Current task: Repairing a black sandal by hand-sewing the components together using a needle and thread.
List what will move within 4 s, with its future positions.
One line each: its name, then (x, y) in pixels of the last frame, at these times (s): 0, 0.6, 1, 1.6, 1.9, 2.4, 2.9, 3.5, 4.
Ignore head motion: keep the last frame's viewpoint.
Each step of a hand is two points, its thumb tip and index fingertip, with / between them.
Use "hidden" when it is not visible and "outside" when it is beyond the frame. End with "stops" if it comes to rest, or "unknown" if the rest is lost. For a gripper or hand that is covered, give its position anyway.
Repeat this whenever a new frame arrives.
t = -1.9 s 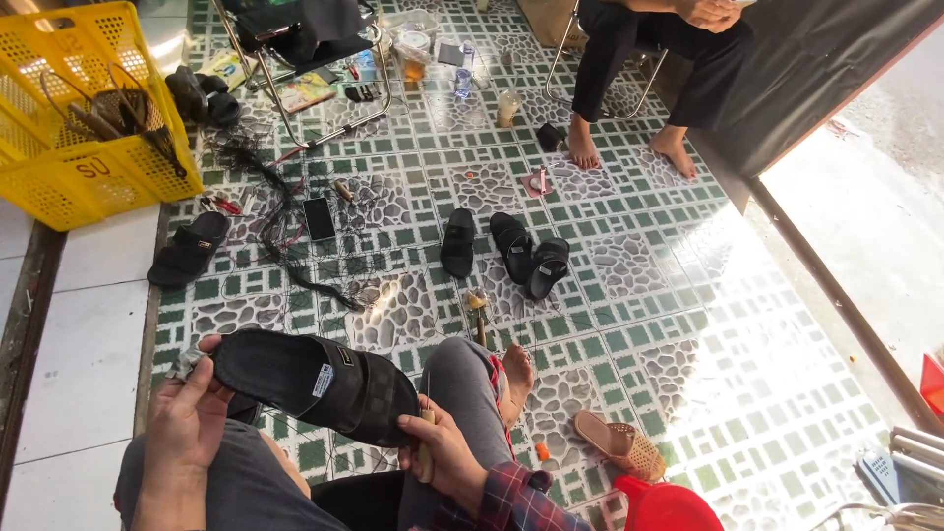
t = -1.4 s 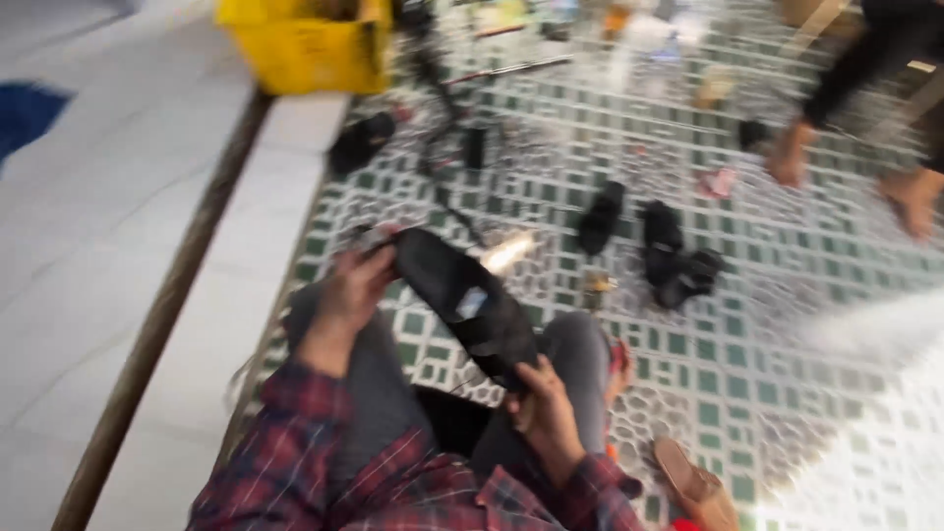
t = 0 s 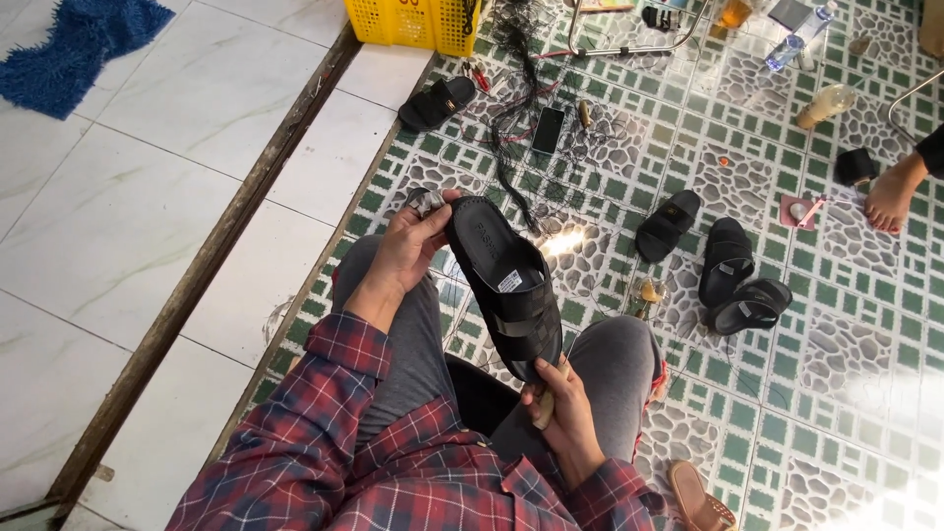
black slide sandal: (507, 289) (527, 293) (532, 296) (520, 298) (511, 304) (512, 309) stops
wooden-handled sewing awl: (544, 404) (582, 393) (585, 396) (573, 401) stops
left hand: (447, 213)/(456, 195) (453, 222)/(464, 204) (459, 229)/(467, 209) (451, 230)/(458, 211) (444, 228)/(456, 210) (447, 233)/(458, 219) (453, 241)/(456, 227) (443, 227)/(452, 236) (450, 242)/(456, 231)
right hand: (542, 364)/(539, 359) (569, 369)/(578, 348) (578, 371)/(581, 352) (565, 372)/(566, 358) (558, 378)/(563, 346) (556, 382)/(573, 346) (553, 385)/(573, 348) stops

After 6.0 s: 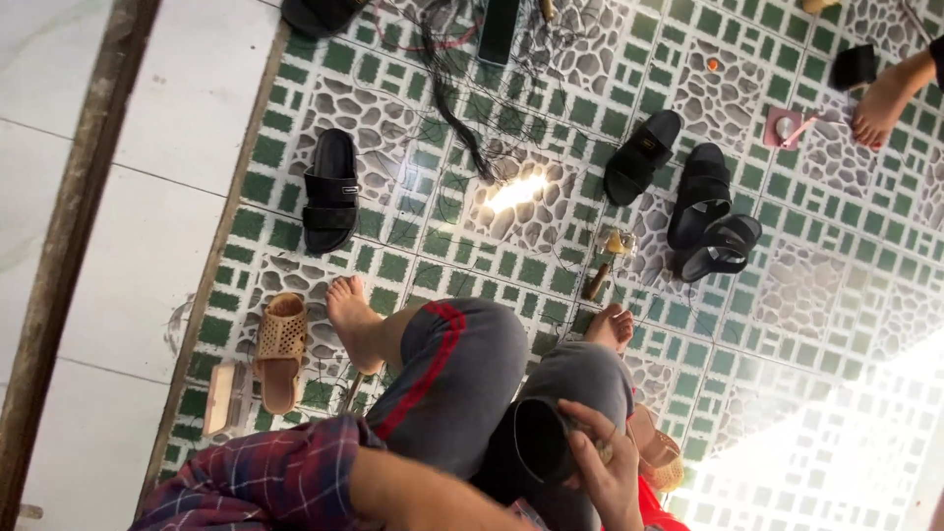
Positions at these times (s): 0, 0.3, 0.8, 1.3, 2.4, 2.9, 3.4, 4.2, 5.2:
black slide sandal: (528, 450) (533, 425) (534, 423) (534, 422) (638, 434) (638, 434) (638, 434) (608, 411) (605, 418)
wooden-handled sewing awl: (602, 450) (601, 442) (600, 442) (600, 442) hidden (686, 501) (680, 470) (673, 466) (662, 462)
strand of black thread: hidden hidden (512, 191) (462, 232) (295, 295) outside outside hidden hidden
left hand: outside/(481, 526) (472, 202)/(474, 201) (521, 190)/(510, 182) (440, 240)/(459, 233) unknown
right hand: (577, 437)/(568, 408) (576, 440)/(570, 410) (634, 296)/(642, 317) (574, 438)/(568, 419) outside (646, 489)/(647, 479) (644, 451)/(658, 432) (652, 464)/(663, 432) (653, 468)/(653, 429)

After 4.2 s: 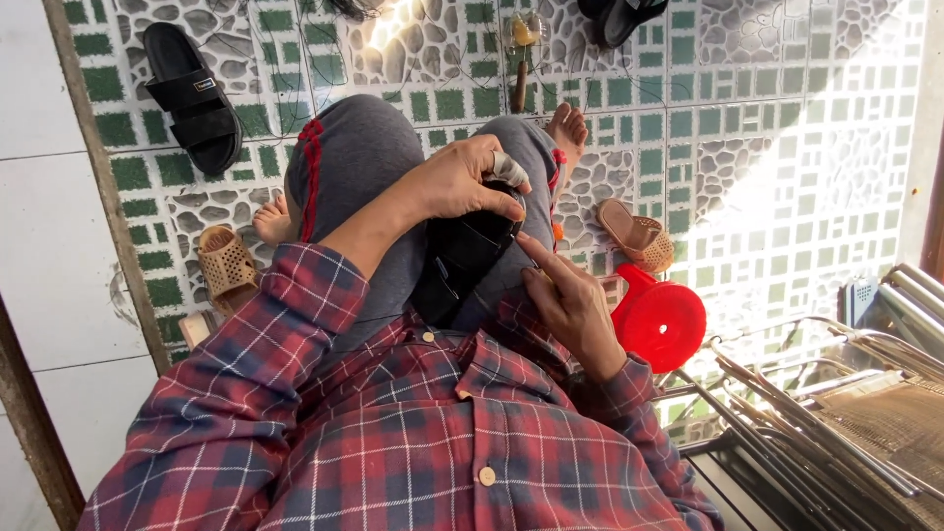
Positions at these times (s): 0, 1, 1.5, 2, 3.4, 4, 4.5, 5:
black slide sandal: (466, 254) (467, 263) (461, 266) (457, 266) (476, 291) (469, 255) (469, 252) (470, 264)
wooden-handled sewing awl: (543, 265) (534, 269) (526, 267) (518, 264) (564, 276) (541, 262) (527, 256) (616, 263)
strand of black thread: hidden hidden hidden hidden (490, 326) (471, 239) (482, 233) (528, 247)
left hand: (520, 222)/(522, 191) (527, 224)/(517, 197) (528, 231)/(516, 201) (522, 228)/(511, 199) (422, 323)/(435, 314) (471, 242)/(469, 226) (485, 236)/(462, 254) (487, 257)/(478, 267)
right hand: (528, 277)/(521, 239) (531, 279)/(513, 242) (517, 278)/(503, 248) (504, 273)/(498, 241) (557, 341)/(555, 339) (528, 285)/(516, 255) (521, 266)/(503, 246) (624, 285)/(600, 251)

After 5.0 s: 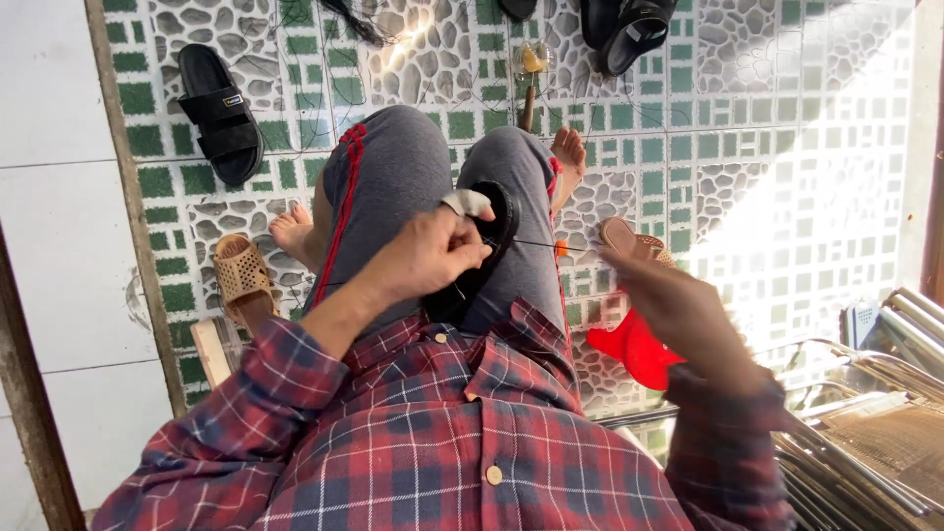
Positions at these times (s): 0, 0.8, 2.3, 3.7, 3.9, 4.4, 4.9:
wooden-handled sewing awl: (619, 265) (657, 254) (585, 360) (612, 331) (621, 346) (547, 333) (687, 347)
strand of black thread: (534, 243) (544, 238) (564, 282) (561, 310) (569, 322) (399, 264) (376, 305)
left hand: (494, 250)/(485, 261) (365, 281)/(335, 295) (565, 310)/(561, 311) (537, 319)/(548, 290) (555, 336)/(546, 329) (79, 188)/(110, 152) outside
right hand: (628, 284)/(604, 251) (653, 250)/(651, 246) (544, 349)/(549, 331) (564, 328)/(574, 317) (573, 342)/(582, 328) (533, 353)/(531, 330) (639, 344)/(647, 328)

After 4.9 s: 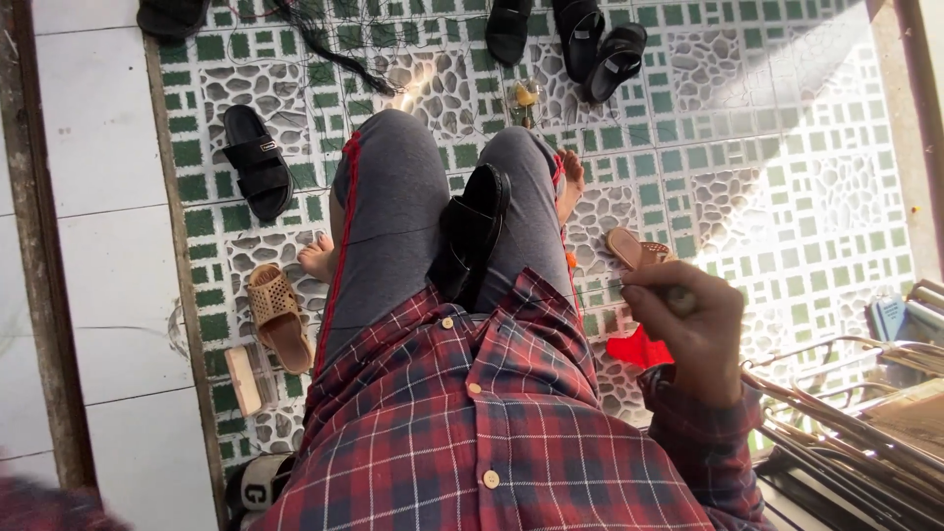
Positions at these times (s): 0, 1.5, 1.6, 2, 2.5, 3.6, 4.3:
wooden-handled sewing awl: (673, 296) (727, 246) (713, 250) (586, 254) (565, 259) (649, 228) (600, 235)
strand of black thread: (376, 236) (256, 187) (273, 178) (498, 245) (486, 246) (574, 210) (543, 223)
right hand: (622, 292)/(628, 277) (692, 232)/(694, 215) (675, 235)/(676, 221) (561, 263)/(563, 246) (547, 265)/(549, 253) (657, 212)/(651, 202) (552, 221)/(550, 213)

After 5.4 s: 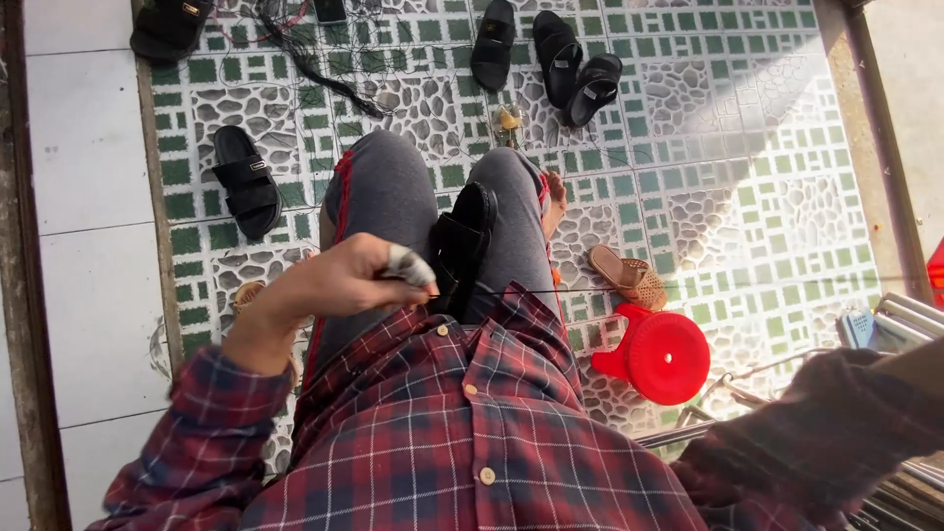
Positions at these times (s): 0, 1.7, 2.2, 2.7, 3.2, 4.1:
black slide sandal: (462, 248) (462, 248) (448, 243) (443, 249) (440, 251) (442, 263)
wooden-handled sewing awl: hidden (558, 242) (510, 254) (502, 250) stops
strand of black thread: (553, 291) (99, 314) (115, 258) stops
left hand: (425, 296)/(425, 303) (177, 192)/(172, 174) (485, 221)/(486, 195) (487, 227)/(486, 202) (487, 227)/(486, 203) (492, 236)/(490, 212)
right hand: (807, 218)/(796, 225) (549, 242)/(544, 217) (504, 270)/(496, 233) (498, 263)/(487, 229) (504, 265)/(488, 232) (500, 263)/(477, 238)

